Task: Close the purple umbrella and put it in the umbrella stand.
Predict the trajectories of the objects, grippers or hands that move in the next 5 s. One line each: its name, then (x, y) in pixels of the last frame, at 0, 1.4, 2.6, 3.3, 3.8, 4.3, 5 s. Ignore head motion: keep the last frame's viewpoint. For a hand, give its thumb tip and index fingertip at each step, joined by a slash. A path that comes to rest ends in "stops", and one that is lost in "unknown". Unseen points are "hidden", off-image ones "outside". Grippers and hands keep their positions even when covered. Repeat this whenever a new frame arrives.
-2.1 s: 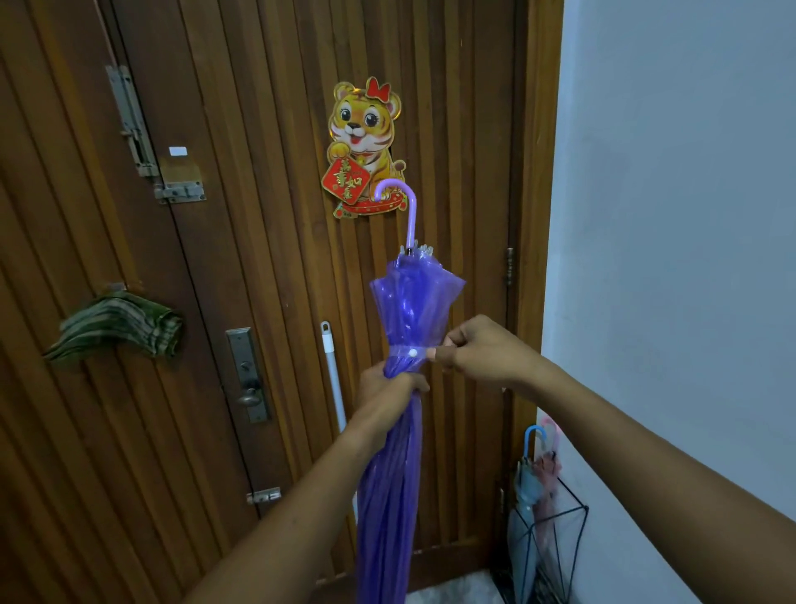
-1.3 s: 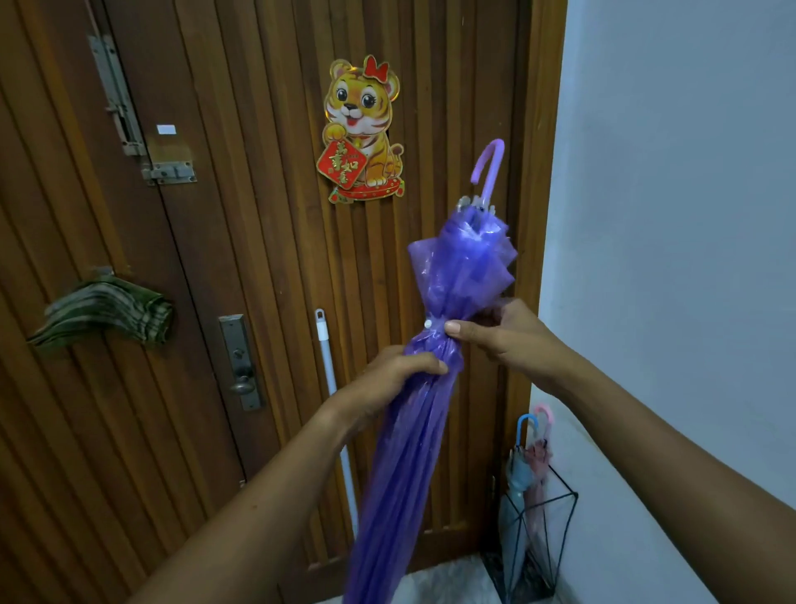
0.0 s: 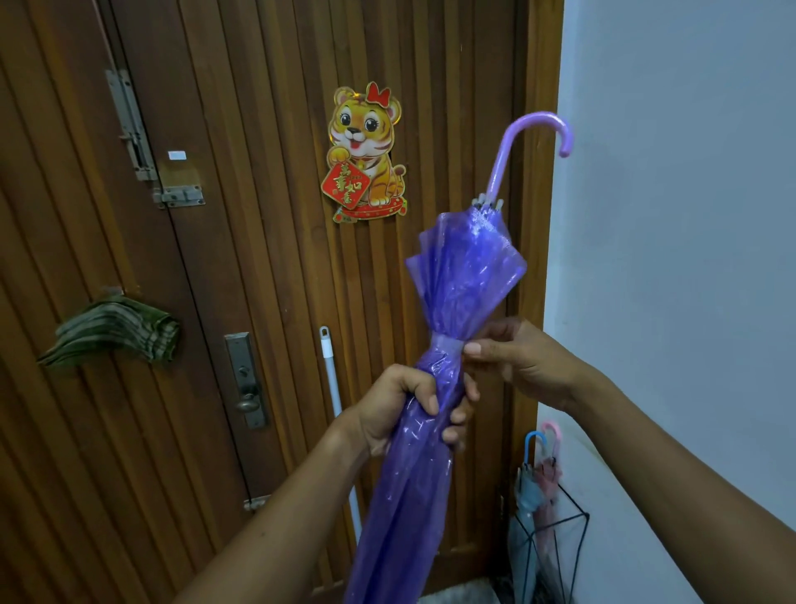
left hand: (445, 411)/(480, 398) (442, 389)/(446, 385) (423, 355)/(418, 328) (417, 346)/(436, 337) (414, 344)/(434, 336) (421, 339)/(438, 330) (423, 344)/(443, 342)
right hand: (459, 350)/(451, 353) (442, 336)/(439, 336) (438, 333)/(432, 330) (442, 334)/(437, 330) (439, 339)/(436, 338) (446, 338)/(444, 335) (446, 340)/(448, 334)

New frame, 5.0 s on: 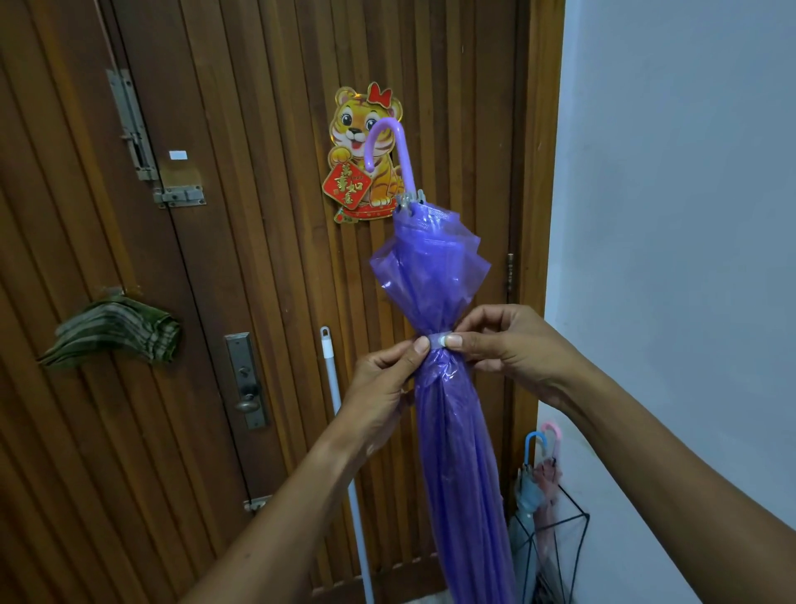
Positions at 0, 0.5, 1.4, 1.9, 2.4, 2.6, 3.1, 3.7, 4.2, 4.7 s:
purple umbrella: (448, 399) (460, 416) (480, 361) (537, 382) (556, 433) (559, 456) (560, 484) (557, 483) (538, 482) (538, 482)
left hand: (426, 344)/(446, 341) (445, 370)/(453, 360) (481, 336)/(486, 328) (537, 370)/(541, 362) (547, 433)/(549, 429) (550, 452)/(551, 445) (551, 475)/(556, 469) (546, 477)/(543, 477) (481, 467)/(481, 466) (264, 454)/(276, 444)
right hand: (450, 340)/(451, 333) (458, 353)/(458, 327) (493, 339)/(495, 317) (551, 379)/(552, 360) (562, 443)/(563, 424) (562, 467)/(564, 449) (554, 491)/(563, 488) (558, 491)/(570, 484) (503, 463)/(509, 458) (342, 450)/(342, 441)

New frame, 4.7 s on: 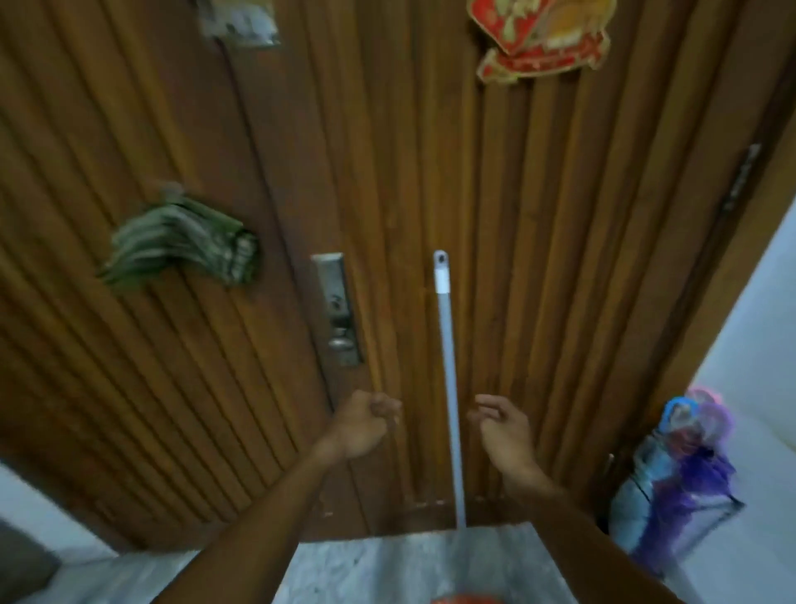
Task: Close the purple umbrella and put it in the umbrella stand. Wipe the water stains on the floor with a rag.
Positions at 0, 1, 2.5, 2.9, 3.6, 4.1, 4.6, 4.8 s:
green striped rag: (183, 243) (164, 231) (165, 282) (250, 338) outside outside outside outside
left hand: (383, 426)/(397, 413) (148, 238)/(156, 229) (160, 272)/(172, 259) (257, 323)/(263, 312) (738, 576)/(715, 533) outside outside outside
right hand: (478, 428)/(476, 414) (207, 243)/(200, 233) (205, 244)/(200, 253) (268, 338)/(285, 334) outside outside outside outside

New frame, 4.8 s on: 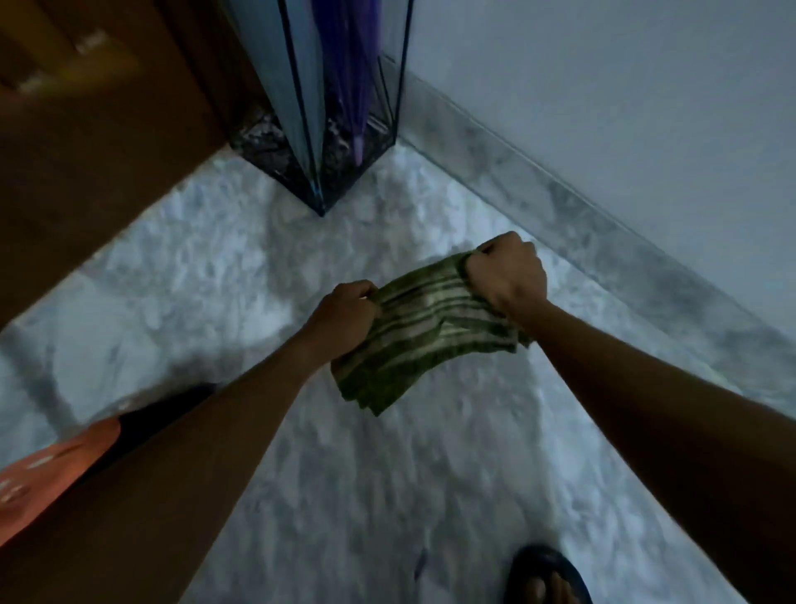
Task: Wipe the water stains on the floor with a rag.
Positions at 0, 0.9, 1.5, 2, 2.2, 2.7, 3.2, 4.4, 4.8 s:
green striped rag: (425, 324) (433, 252) (397, 230) (368, 267) (354, 283) (308, 296) (234, 268) (226, 292) (292, 309)
left hand: (370, 310)/(378, 318) (412, 287)/(394, 243) (391, 281)/(358, 238) (364, 321)/(330, 283) (345, 340)/(321, 289) (278, 338)/(262, 288) (198, 307)/(178, 254) (210, 345)/(186, 317) (282, 356)/(260, 330)
right hand: (480, 267)/(483, 276) (416, 216)/(447, 186) (370, 200)/(386, 161) (339, 240)/(344, 204) (323, 254)/(330, 216) (278, 281)/(298, 235) (212, 264)/(237, 212) (210, 310)/(215, 242) (289, 335)/(275, 267)

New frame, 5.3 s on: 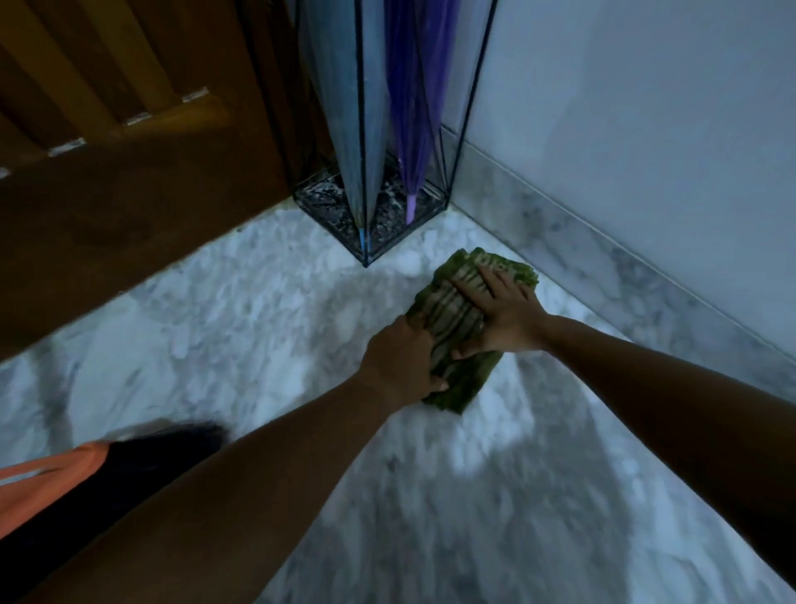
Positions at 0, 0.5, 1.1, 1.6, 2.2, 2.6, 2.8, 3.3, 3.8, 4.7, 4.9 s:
green striped rag: (460, 324) (524, 352) (453, 393) (301, 350) (224, 276) (271, 340) (285, 383) hidden hidden hidden hidden
left hand: (451, 380)/(430, 329) (494, 399)/(489, 335) (414, 454)/(404, 401) (277, 401)/(249, 372) (206, 322)/(187, 306) (229, 354)/(225, 344) (256, 378)/(256, 362) unknown
right hand: (453, 355)/(455, 276) (504, 371)/(522, 304) (434, 425)/(452, 336) (283, 377)/(307, 308) (215, 298)/(232, 239) (265, 358)/(272, 326) (292, 369)/(314, 379) unknown

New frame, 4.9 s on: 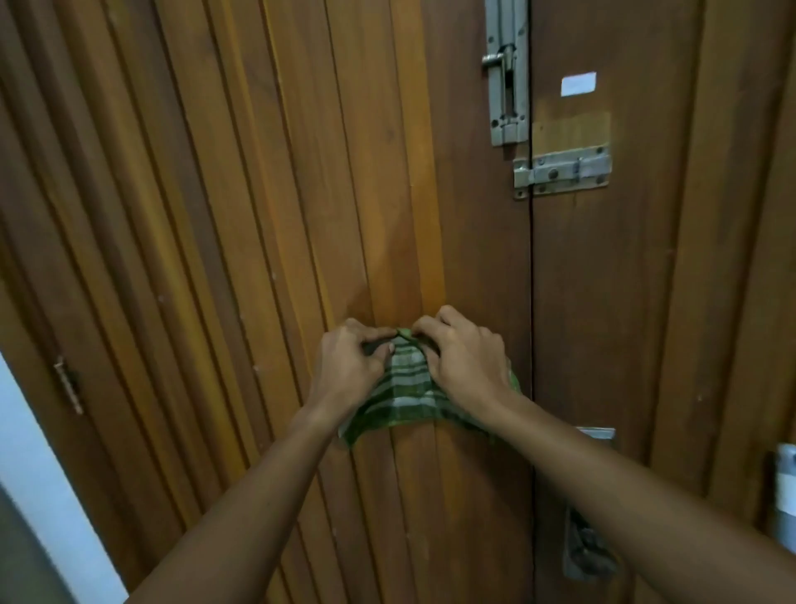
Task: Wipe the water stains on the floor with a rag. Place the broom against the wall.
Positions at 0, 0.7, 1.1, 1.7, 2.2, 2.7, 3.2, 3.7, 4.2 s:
green striped rag: (410, 389) (408, 419) (400, 414) (400, 414) hidden hidden hidden hidden hidden
broom with gray handle and orange head: (786, 498) (786, 498) (786, 498) (786, 498) (786, 498) outside outside hidden hidden
left hand: (390, 340)/(393, 327) (399, 402)/(400, 387) (389, 431)/(372, 393) (628, 541)/(638, 510) outside/(784, 593) outside outside unknown
right hand: (419, 341)/(412, 330) (431, 423)/(434, 376) (458, 451)/(482, 403) (706, 542)/(707, 517) outside outside outside unknown

